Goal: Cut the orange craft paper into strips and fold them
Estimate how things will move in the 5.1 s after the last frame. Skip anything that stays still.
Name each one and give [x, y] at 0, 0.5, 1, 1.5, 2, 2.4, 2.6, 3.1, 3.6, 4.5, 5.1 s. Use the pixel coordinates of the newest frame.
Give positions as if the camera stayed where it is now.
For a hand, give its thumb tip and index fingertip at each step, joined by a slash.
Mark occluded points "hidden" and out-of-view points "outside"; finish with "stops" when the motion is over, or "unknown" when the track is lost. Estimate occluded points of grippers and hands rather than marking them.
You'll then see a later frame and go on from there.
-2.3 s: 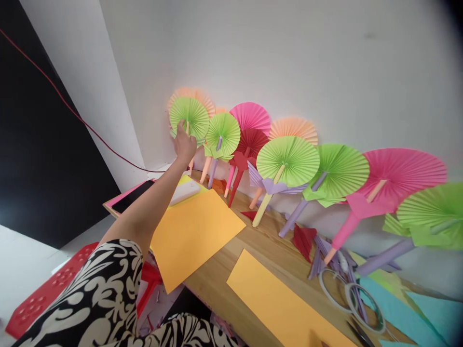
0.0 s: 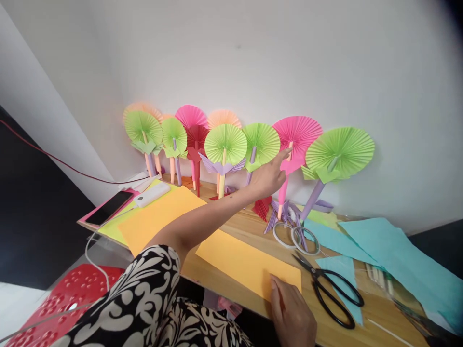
dark red paper fan: [196, 146] [196, 146] [196, 146] [197, 147] [197, 147] [199, 146] [208, 148] [201, 145] [206, 149] [203, 148] [200, 148]
green paper fan with yellow handle: [224, 152] [224, 152] [224, 152] [224, 152] [223, 154] [242, 151] [248, 151] [235, 151] [228, 153] stops
left hand: [279, 172]/[290, 150] [208, 178]/[210, 172] [195, 178]/[195, 173] [199, 184]/[198, 183] [200, 185]/[197, 187] [201, 184]/[200, 186] [203, 185]/[202, 187] [202, 184]/[204, 182] [202, 187]/[203, 187] [196, 181]/[200, 180] [192, 178]/[193, 188]
right hand: [274, 287]/[271, 278] [273, 288]/[270, 278] [270, 285]/[270, 278] [238, 215]/[235, 212] [219, 195]/[219, 195] [228, 191]/[229, 191] [229, 191]/[231, 190] [225, 194]/[226, 193] [223, 196]/[224, 195] [230, 192]/[226, 194] [249, 258]/[245, 245]

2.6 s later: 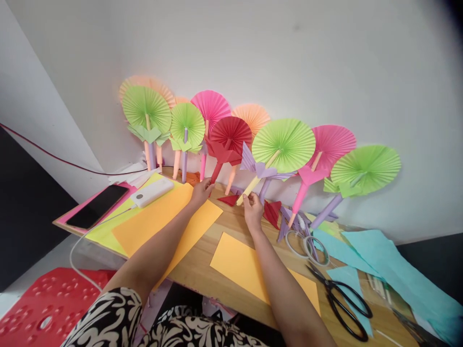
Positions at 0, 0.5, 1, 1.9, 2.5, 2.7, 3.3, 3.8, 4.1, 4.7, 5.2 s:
orange paper strip: [250, 269] [250, 269] [250, 269] [250, 269] [250, 269] [250, 269] [242, 266] [239, 281] [253, 277] [263, 282] [274, 243]
dark red paper fan: [228, 145] [220, 140] [221, 145] stops
green paper fan with yellow handle: [276, 155] [261, 153] [252, 155] stops
left hand: [214, 185]/[212, 187] [213, 183]/[215, 181] [211, 186]/[212, 186] [207, 180]/[208, 178] [206, 178]/[206, 189] [236, 180]/[229, 192] [269, 326]/[279, 311] [235, 249]/[233, 251] [248, 242]/[245, 237] [264, 249]/[257, 252] [239, 215]/[257, 212]
right hand: [245, 194]/[245, 193] [239, 197]/[238, 195] [236, 199]/[235, 197] [245, 196]/[237, 196] [274, 275]/[267, 259] [305, 326]/[300, 302] [293, 335]/[285, 323] outside/[332, 339] [315, 316]/[304, 301] [290, 273]/[282, 280] [310, 291]/[300, 293]

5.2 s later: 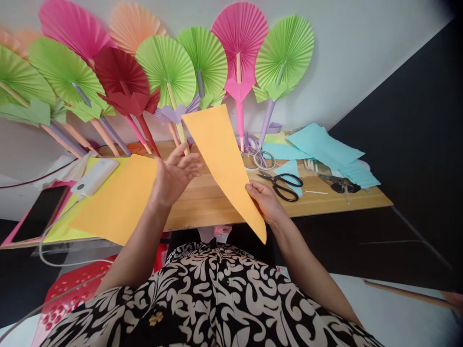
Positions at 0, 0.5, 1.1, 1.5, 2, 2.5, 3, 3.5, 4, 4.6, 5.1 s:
orange paper strip: [228, 169] [218, 174] [213, 194] [209, 189] [215, 201] stops
pink paper fan: [238, 59] [238, 59] [238, 59] [238, 59] [238, 59] [241, 61] [248, 58] [248, 57] [239, 44] [241, 28] outside
left hand: [161, 152]/[190, 146] [214, 174]/[214, 165] [205, 165]/[204, 163] [190, 151]/[186, 145] [237, 140]/[234, 131] [246, 132]/[246, 130] [244, 131]/[244, 130] [244, 137]/[243, 131] [242, 131]/[242, 129] [240, 123]/[241, 122] [245, 105]/[246, 106]
right hand: [246, 186]/[245, 192] [229, 192]/[222, 194] [225, 172]/[222, 178] [228, 190]/[233, 198] [234, 188]/[226, 187] [232, 191]/[225, 193] [232, 191]/[224, 193] [233, 190]/[225, 193] [233, 190]/[225, 193] [233, 190]/[225, 193] [235, 187]/[227, 191]

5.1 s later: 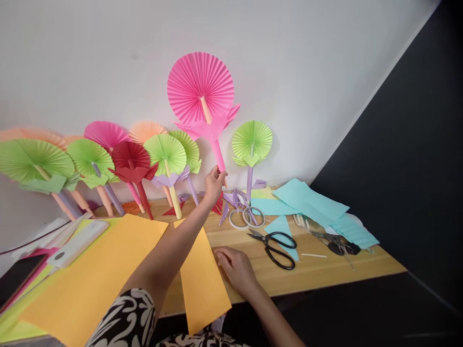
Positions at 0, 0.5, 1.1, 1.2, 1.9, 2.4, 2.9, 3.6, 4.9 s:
pink paper fan: [204, 102] [252, 150] [212, 213] [204, 220] [198, 226] [194, 238] [288, 153] [235, 137] [208, 147]
left hand: [225, 173]/[226, 174] [257, 236]/[253, 235] [183, 202]/[188, 194] [187, 209]/[194, 206] [177, 207]/[186, 203] [193, 211]/[194, 212] [191, 189]/[199, 188] [221, 222]/[220, 214] [220, 218]/[221, 213]
right hand: [221, 252]/[212, 257] [247, 216]/[247, 200] [255, 263]/[250, 250] [250, 267]/[247, 254] [246, 273]/[246, 257] [246, 280]/[243, 264] [280, 220]/[276, 213] [225, 179]/[226, 176] [217, 179]/[216, 176]

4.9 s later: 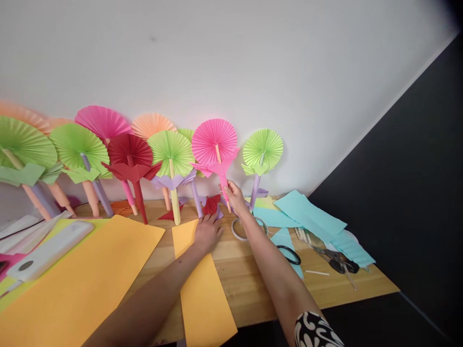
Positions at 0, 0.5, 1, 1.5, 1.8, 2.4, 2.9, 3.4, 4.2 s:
pink paper fan: [217, 149] [236, 145] [226, 146] stops
left hand: [221, 226]/[222, 220] [222, 225]/[225, 218] [222, 225]/[225, 221] [222, 224]/[224, 222] [222, 224]/[224, 222] [222, 224]/[225, 224] [221, 223]/[224, 223] [223, 231]/[222, 236] outside/[197, 316]
right hand: [223, 185]/[221, 181] [229, 184]/[228, 177] [224, 185]/[223, 178] [248, 183]/[247, 177] [260, 192]/[262, 186] [251, 198]/[250, 197] [259, 218]/[256, 211] [243, 282]/[246, 298] [242, 287]/[242, 297]

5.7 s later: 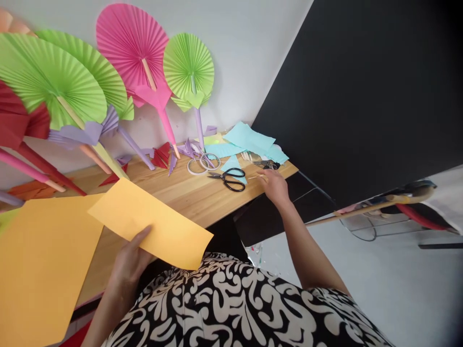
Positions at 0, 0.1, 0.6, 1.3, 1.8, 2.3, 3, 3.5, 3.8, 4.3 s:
orange paper strip: [150, 224] [151, 224] [151, 224] [152, 224] [153, 224] [153, 226] [158, 229] [161, 230] [161, 229] [165, 231]
thin white stick: [252, 177] [251, 177] [250, 164] hidden hidden hidden hidden hidden hidden hidden
right hand: [257, 178]/[254, 174] [256, 178]/[255, 176] [255, 162]/[253, 163] [234, 162]/[234, 164] [232, 144]/[236, 145] unknown

